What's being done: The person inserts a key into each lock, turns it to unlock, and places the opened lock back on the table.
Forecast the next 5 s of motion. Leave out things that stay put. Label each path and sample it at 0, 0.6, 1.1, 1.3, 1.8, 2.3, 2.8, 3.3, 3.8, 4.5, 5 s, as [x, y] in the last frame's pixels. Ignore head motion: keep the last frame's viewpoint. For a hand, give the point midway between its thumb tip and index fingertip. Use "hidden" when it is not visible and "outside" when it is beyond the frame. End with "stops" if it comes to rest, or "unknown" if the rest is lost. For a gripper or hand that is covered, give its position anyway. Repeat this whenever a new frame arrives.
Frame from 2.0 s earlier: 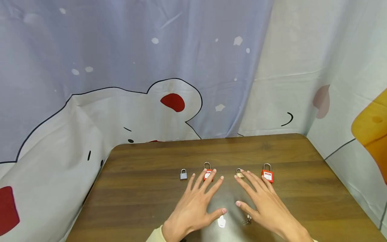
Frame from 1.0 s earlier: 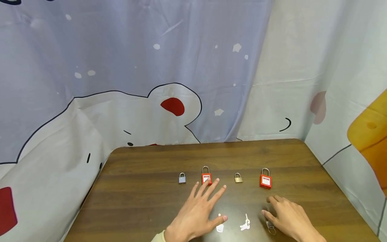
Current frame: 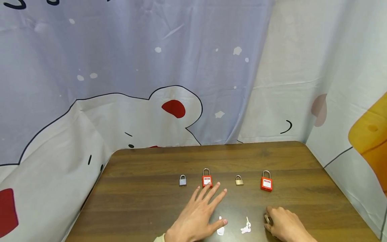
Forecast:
long silver key on a ring: [267, 218] [268, 220] [266, 222] [266, 219] [266, 208] [259, 200] [249, 194] [237, 193] [226, 196] [226, 199] [224, 199]
right hand: [264, 221] [267, 222] [267, 224] [266, 221] [262, 212] [255, 202] [244, 195] [231, 192] [224, 195] [221, 196] [222, 192]

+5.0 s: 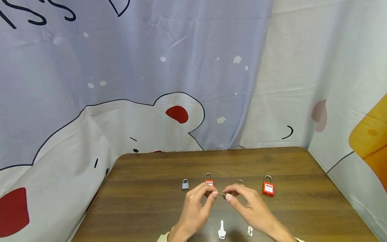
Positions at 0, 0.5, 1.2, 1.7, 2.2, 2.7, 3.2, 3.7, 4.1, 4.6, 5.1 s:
long silver key on a ring: [223, 195] [223, 195] [234, 192] [249, 190] [261, 192] [273, 196] [275, 197] [277, 197] [278, 200] stops
left hand: [215, 191] [214, 191] [216, 184] [226, 180] [238, 175] [250, 173] [258, 177] [260, 182] [262, 186] [264, 187] [263, 191]
right hand: [223, 193] [223, 199] [235, 197] [251, 196] [261, 196] [271, 200] [274, 201] [276, 202] [278, 206] [281, 207] [280, 208]

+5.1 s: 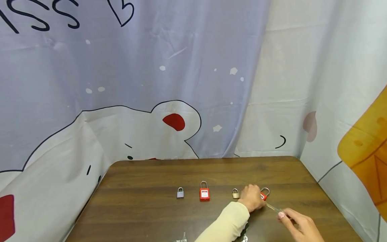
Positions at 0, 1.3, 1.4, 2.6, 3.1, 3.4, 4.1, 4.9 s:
red padlock with white label: [263, 196] [263, 186] [262, 183] [236, 177] [220, 177] [212, 178] [207, 179] [207, 180]
long silver key on a ring: [275, 208] [274, 206] [274, 204] [260, 193] [246, 189] [236, 187] [225, 189] [221, 191]
left hand: [257, 199] [259, 187] [258, 184] [231, 176] [217, 177] [210, 178] [203, 179] [203, 177]
right hand: [275, 214] [274, 211] [274, 209] [261, 198] [246, 194] [236, 193] [226, 195] [221, 196]

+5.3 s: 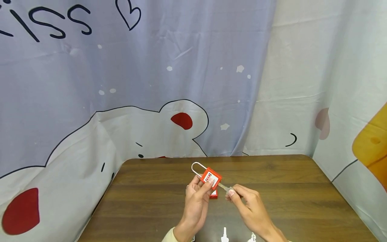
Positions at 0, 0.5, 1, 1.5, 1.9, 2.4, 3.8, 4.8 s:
red padlock with white label: [210, 177] [214, 180] [218, 183] [219, 184] [219, 185] [221, 189] [223, 206] [223, 204]
long silver key on a ring: [226, 188] [228, 189] [228, 192] [231, 195] [230, 196] [229, 201] hidden [226, 215]
left hand: [209, 176] [213, 180] [216, 183] [217, 184] [217, 184] [219, 188] [222, 206] [222, 203]
right hand: [226, 193] [225, 193] [225, 194] [227, 195] [226, 194] [236, 177] [219, 193] [227, 193]

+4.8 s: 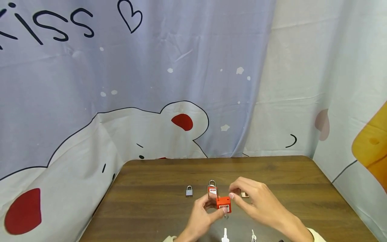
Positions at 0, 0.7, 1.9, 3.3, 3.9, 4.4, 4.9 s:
red padlock with white label: [223, 204] [228, 191] [258, 186] [269, 194] stops
long silver key on a ring: [226, 215] [229, 204] [258, 199] [271, 206] [268, 204] stops
left hand: [222, 203] [226, 191] [255, 185] [265, 193] [264, 193] [260, 189] [249, 183]
right hand: [227, 193] [249, 207] [264, 219] [267, 225] [267, 228] [267, 226] [263, 219]

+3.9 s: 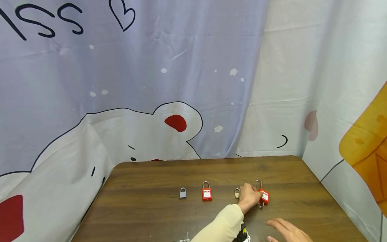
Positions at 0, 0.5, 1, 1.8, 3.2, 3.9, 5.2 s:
left hand: [257, 193] [254, 189] [243, 184] [227, 187] [206, 208] [205, 211] [202, 211]
right hand: [261, 227] [261, 226] [257, 219] [253, 212] [247, 232] [245, 234] [244, 233]

